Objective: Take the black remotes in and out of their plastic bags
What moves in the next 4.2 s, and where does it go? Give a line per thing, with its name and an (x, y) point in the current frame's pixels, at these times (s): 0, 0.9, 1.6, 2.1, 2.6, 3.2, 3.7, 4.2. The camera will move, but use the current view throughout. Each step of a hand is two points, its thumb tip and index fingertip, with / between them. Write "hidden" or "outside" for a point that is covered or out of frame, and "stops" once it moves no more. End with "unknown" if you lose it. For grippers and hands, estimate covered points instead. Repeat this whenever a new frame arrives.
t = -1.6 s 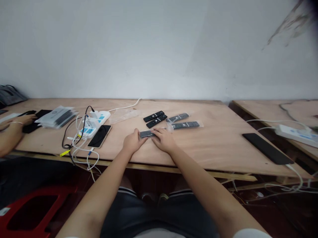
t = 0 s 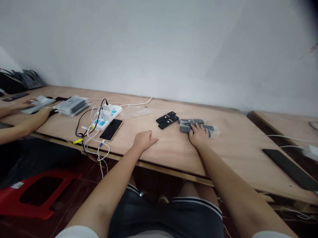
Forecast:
left hand: (158, 139)/(151, 139) (157, 136)/(151, 138) (153, 133)/(150, 133) (149, 129)/(144, 123) (150, 123)/(143, 115) (143, 121)/(136, 118) (149, 124)/(136, 122) (151, 125)/(145, 122)
right hand: (191, 130)/(191, 124) (159, 132)/(160, 123) (163, 131)/(162, 126) (164, 133)/(159, 127) (163, 133)/(162, 125) (162, 132)/(161, 125) (159, 133)/(161, 127) (160, 133)/(161, 128)

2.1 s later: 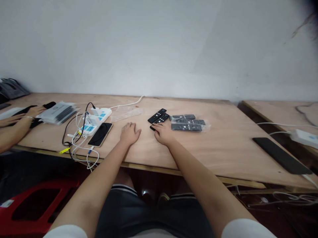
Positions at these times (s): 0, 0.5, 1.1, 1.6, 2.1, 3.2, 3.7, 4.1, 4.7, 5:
black remote control: (160, 122) (161, 122) (161, 122) (160, 126) (160, 126) (157, 125) (157, 130) (157, 132) stops
clear plastic bag: (127, 115) (127, 116) (127, 118) (127, 121) (126, 122) (127, 126) (128, 128) (131, 125) stops
left hand: (140, 130)/(135, 124) (140, 124)/(134, 116) (133, 122)/(126, 119) (139, 125)/(127, 124) (142, 125)/(136, 123) (140, 132)/(137, 133) (141, 134)/(138, 135) (140, 135)/(140, 133) (141, 135)/(144, 134) (141, 136)/(144, 132)

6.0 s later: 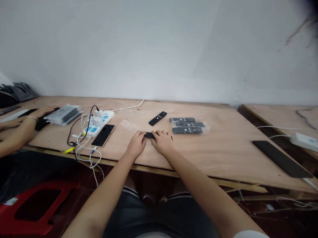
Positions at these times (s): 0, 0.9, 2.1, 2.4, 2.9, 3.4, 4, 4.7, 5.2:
clear plastic bag: (131, 128) (133, 126) (135, 123) (134, 124) (128, 129) (130, 128) (132, 126) (126, 136) (128, 133)
left hand: (143, 139)/(147, 133) (150, 141)/(148, 133) (150, 138)/(148, 130) (150, 139)/(149, 130) (150, 139)/(148, 130) (151, 139)/(148, 128) (151, 140)/(150, 130) (150, 138)/(148, 130) (144, 138)/(147, 130)
right hand: (152, 139)/(152, 132) (154, 141)/(151, 135) (155, 138)/(159, 134) (157, 137)/(160, 132) (157, 138)/(156, 132) (157, 139)/(156, 132) (158, 137)/(159, 131) (157, 138)/(158, 132) (157, 140)/(157, 134)

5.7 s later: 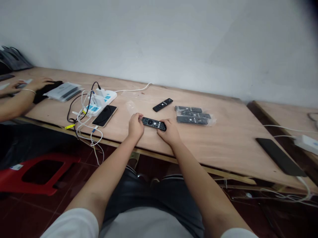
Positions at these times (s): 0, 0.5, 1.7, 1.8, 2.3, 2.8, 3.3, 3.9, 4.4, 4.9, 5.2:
clear plastic bag: (133, 110) (134, 109) (131, 111) (131, 111) (138, 108) (139, 107) (146, 106) stops
left hand: (139, 121)/(143, 117) (140, 117)/(140, 117) (145, 118)/(145, 118) (144, 118)/(144, 118) (143, 118)/(145, 118) (145, 119)/(146, 119) (147, 119)/(148, 119) (148, 120)/(149, 120) (150, 119)/(148, 115) stops

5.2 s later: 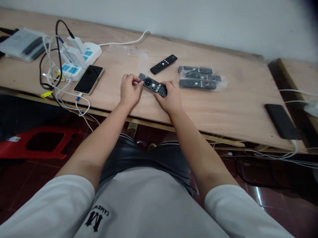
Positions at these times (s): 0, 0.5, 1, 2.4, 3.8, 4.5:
clear plastic bag: (142, 65) (133, 59) (128, 64) (128, 85) (134, 84) (134, 88)
left hand: (144, 80)/(140, 81) (147, 82)/(143, 83) (150, 87)/(147, 78) (152, 92)/(152, 84) (146, 90)/(147, 80) (148, 90)/(146, 83)
right hand: (154, 92)/(158, 84) (154, 91)/(159, 83) (155, 90)/(159, 83) (165, 84)/(166, 77) (171, 79)/(170, 75) (164, 83)/(164, 82)

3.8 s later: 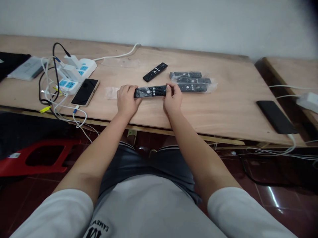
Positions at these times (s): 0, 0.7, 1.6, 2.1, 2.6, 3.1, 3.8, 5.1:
right hand: (162, 86)/(161, 82) (156, 90)/(156, 89) (153, 94)/(155, 96) (152, 94)/(154, 95) (152, 95)/(154, 96) (152, 96)/(153, 95) (150, 98)/(151, 95) (153, 94)/(156, 86)

